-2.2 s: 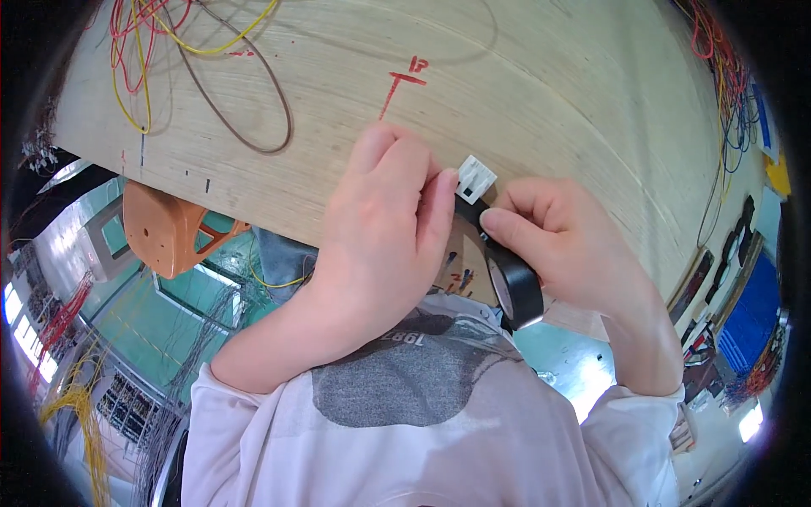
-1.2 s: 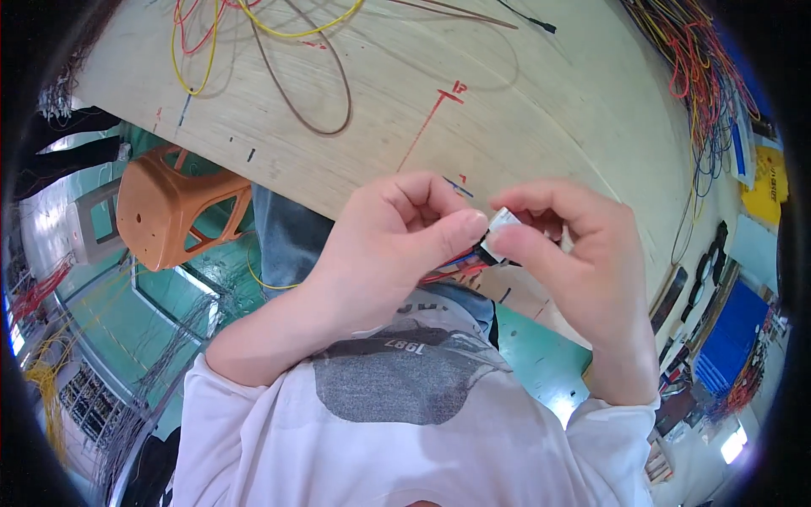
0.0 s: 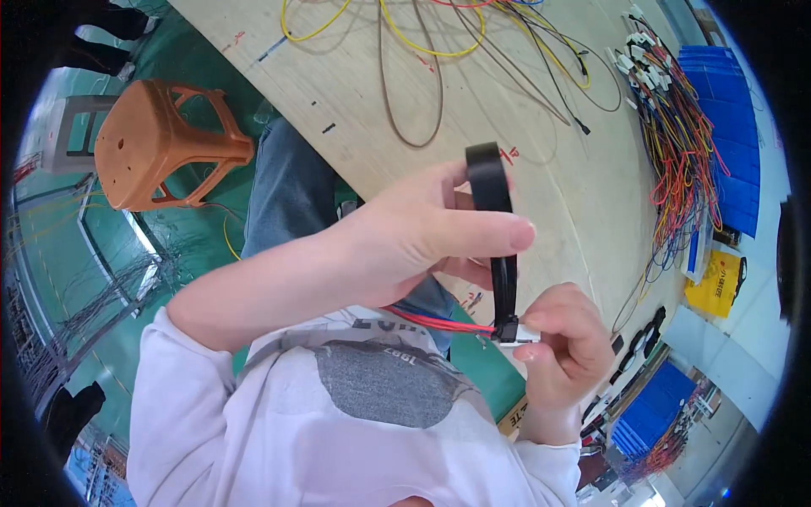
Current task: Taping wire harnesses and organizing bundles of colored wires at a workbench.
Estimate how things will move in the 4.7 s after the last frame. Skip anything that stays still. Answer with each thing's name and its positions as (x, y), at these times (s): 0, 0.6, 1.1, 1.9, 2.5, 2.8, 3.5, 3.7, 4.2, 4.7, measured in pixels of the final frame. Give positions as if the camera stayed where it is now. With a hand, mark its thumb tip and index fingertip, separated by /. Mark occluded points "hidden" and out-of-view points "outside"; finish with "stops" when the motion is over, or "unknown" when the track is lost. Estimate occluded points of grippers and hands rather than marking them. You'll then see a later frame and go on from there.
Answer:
black electrical tape roll: (489, 203) (504, 278) (434, 404) (443, 229) (405, 419) (443, 403) (454, 386) (457, 385) (467, 372) (469, 325)
wire harness with white connector: (488, 331) (451, 311) (500, 297) (469, 308) (479, 304) (478, 284) (474, 267) (473, 266) (466, 250) (469, 235)
left hand: (534, 220)/(526, 185) (503, 385)/(545, 211) (463, 382)/(459, 361) (518, 314)/(468, 173) (433, 413)/(422, 373) (479, 408)/(459, 353) (476, 382)/(484, 351) (478, 377)/(484, 350) (484, 362)/(465, 331) (479, 344)/(470, 315)
right hand: (501, 350)/(533, 319) (514, 311)/(517, 292) (523, 288)/(512, 275) (503, 303)/(497, 284) (500, 291)/(486, 280) (503, 272)/(491, 258) (514, 244)/(498, 232) (514, 244)/(498, 232) (507, 231)/(497, 221) (511, 220)/(496, 218)

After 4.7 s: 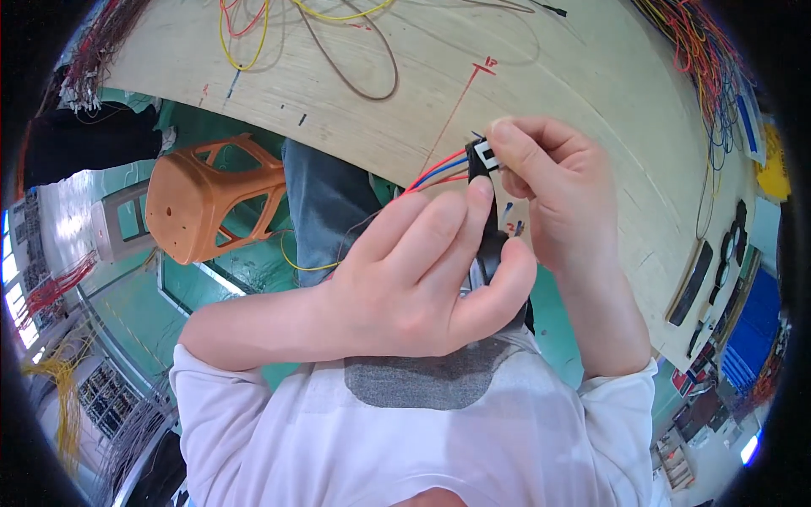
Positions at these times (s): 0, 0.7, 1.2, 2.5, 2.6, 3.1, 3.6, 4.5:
black electrical tape roll: (497, 260) (509, 286) hidden (464, 136) (468, 148) (411, 146) (439, 311) (459, 144)
wire harness with white connector: (463, 162) (455, 161) (490, 175) (476, 241) (477, 247) (506, 237) (455, 206) (479, 226)
left hand: (518, 280)/(491, 247) (521, 284)/(494, 223) (529, 288)/(517, 239) (485, 181)/(501, 101) (473, 198)/(495, 114) (419, 226)/(427, 67) (464, 302)/(481, 318) (439, 168)/(476, 162)
right hand: (503, 131)/(494, 137) (489, 129)/(483, 140) (527, 141)/(518, 142) (513, 250)/(520, 211) (515, 258)/(521, 217) (524, 225)/(520, 203) (491, 183)/(477, 175) (539, 207)/(526, 182)

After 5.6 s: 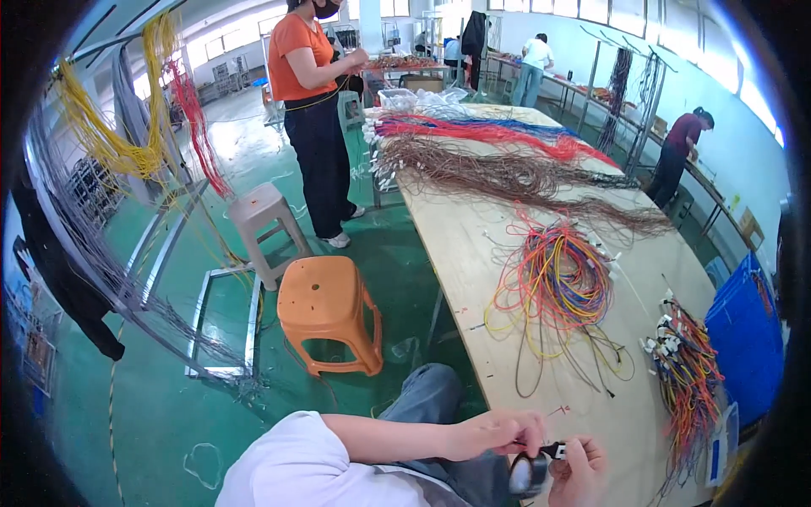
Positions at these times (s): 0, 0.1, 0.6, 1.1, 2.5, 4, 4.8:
black electrical tape roll: (527, 474) (530, 458) (536, 437) (544, 427) (518, 411) (545, 429) (492, 406)
wire harness with white connector: (545, 450) (544, 444) (532, 457) (551, 450) (545, 461) (550, 457) (529, 462)
left hand: (534, 436)/(539, 433) (538, 449)/(539, 445) (531, 456)/(542, 449) (534, 451)/(540, 410) (521, 447)/(529, 433) (542, 425)/(534, 445) (489, 413)/(492, 410)
right hand: (575, 440)/(570, 440) (573, 436)/(569, 438) (537, 446)/(543, 440) (559, 442)/(565, 447) (546, 460)/(557, 462) (537, 449)/(541, 444) (517, 456)/(521, 456)

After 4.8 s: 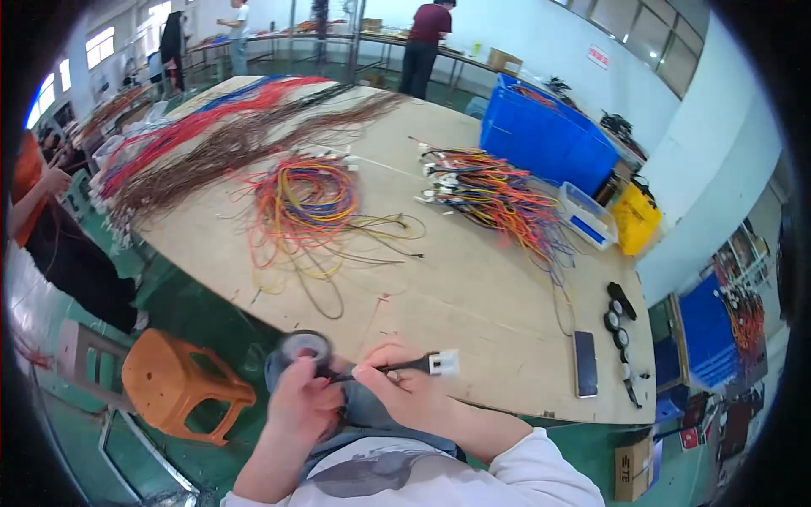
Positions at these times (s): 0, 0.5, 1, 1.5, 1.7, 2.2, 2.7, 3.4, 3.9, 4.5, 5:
black electrical tape roll: (305, 354) (360, 355) (390, 356) (391, 375) (362, 363) (383, 402) (376, 360) (389, 384) (349, 356) (336, 360) (345, 374)
wire harness with white connector: (380, 369) (404, 352) (406, 355) (396, 349) (393, 354) (388, 354) (389, 367) (385, 360) (386, 361) (375, 365) (328, 331)
left hand: (307, 361)/(311, 356) (378, 377)/(359, 332) (376, 378)/(340, 335) (381, 376)/(402, 378) (349, 350)/(376, 367) (397, 432)/(372, 366) (384, 378)/(353, 340) (372, 386)/(362, 376) (339, 365)/(353, 361) (342, 375)/(348, 346) (320, 357)/(315, 350)
right hand: (362, 374)/(366, 371) (379, 357)/(383, 357) (401, 345)/(401, 349) (404, 334)/(400, 345) (406, 335)/(401, 344) (413, 331)/(408, 339) (406, 347)/(403, 353) (413, 327)/(408, 330) (361, 370)/(366, 365) (375, 356)/(378, 360) (330, 342)/(332, 331)

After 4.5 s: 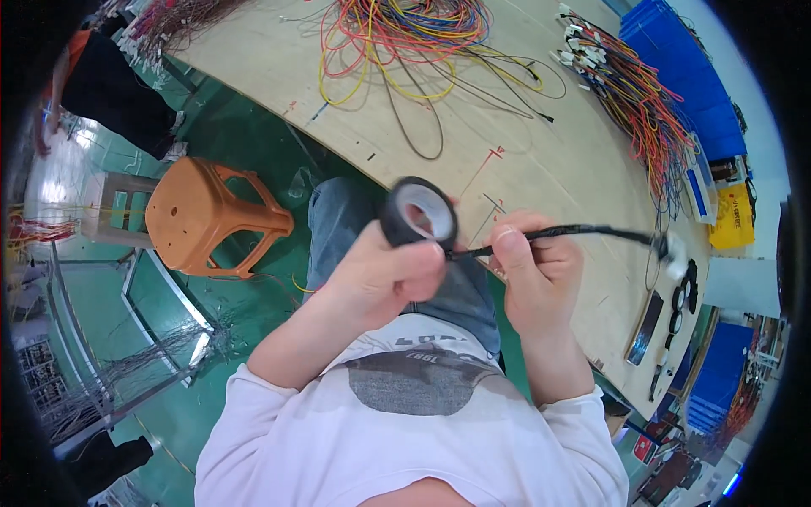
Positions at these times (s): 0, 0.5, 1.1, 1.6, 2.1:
black electrical tape roll: (421, 217) (432, 243) (516, 192) (554, 169) (557, 164)
wire harness with white connector: (488, 250) (436, 179) (275, 328) (306, 278) (333, 279)
left hand: (438, 253)/(450, 205) (408, 215)/(403, 202) (218, 275)/(229, 269) (309, 253)/(304, 254) (366, 249)/(367, 249)
right hand: (494, 237)/(492, 242) (437, 199)/(444, 181) (481, 263)/(477, 262) (548, 185)/(552, 162) (412, 294)/(407, 286)

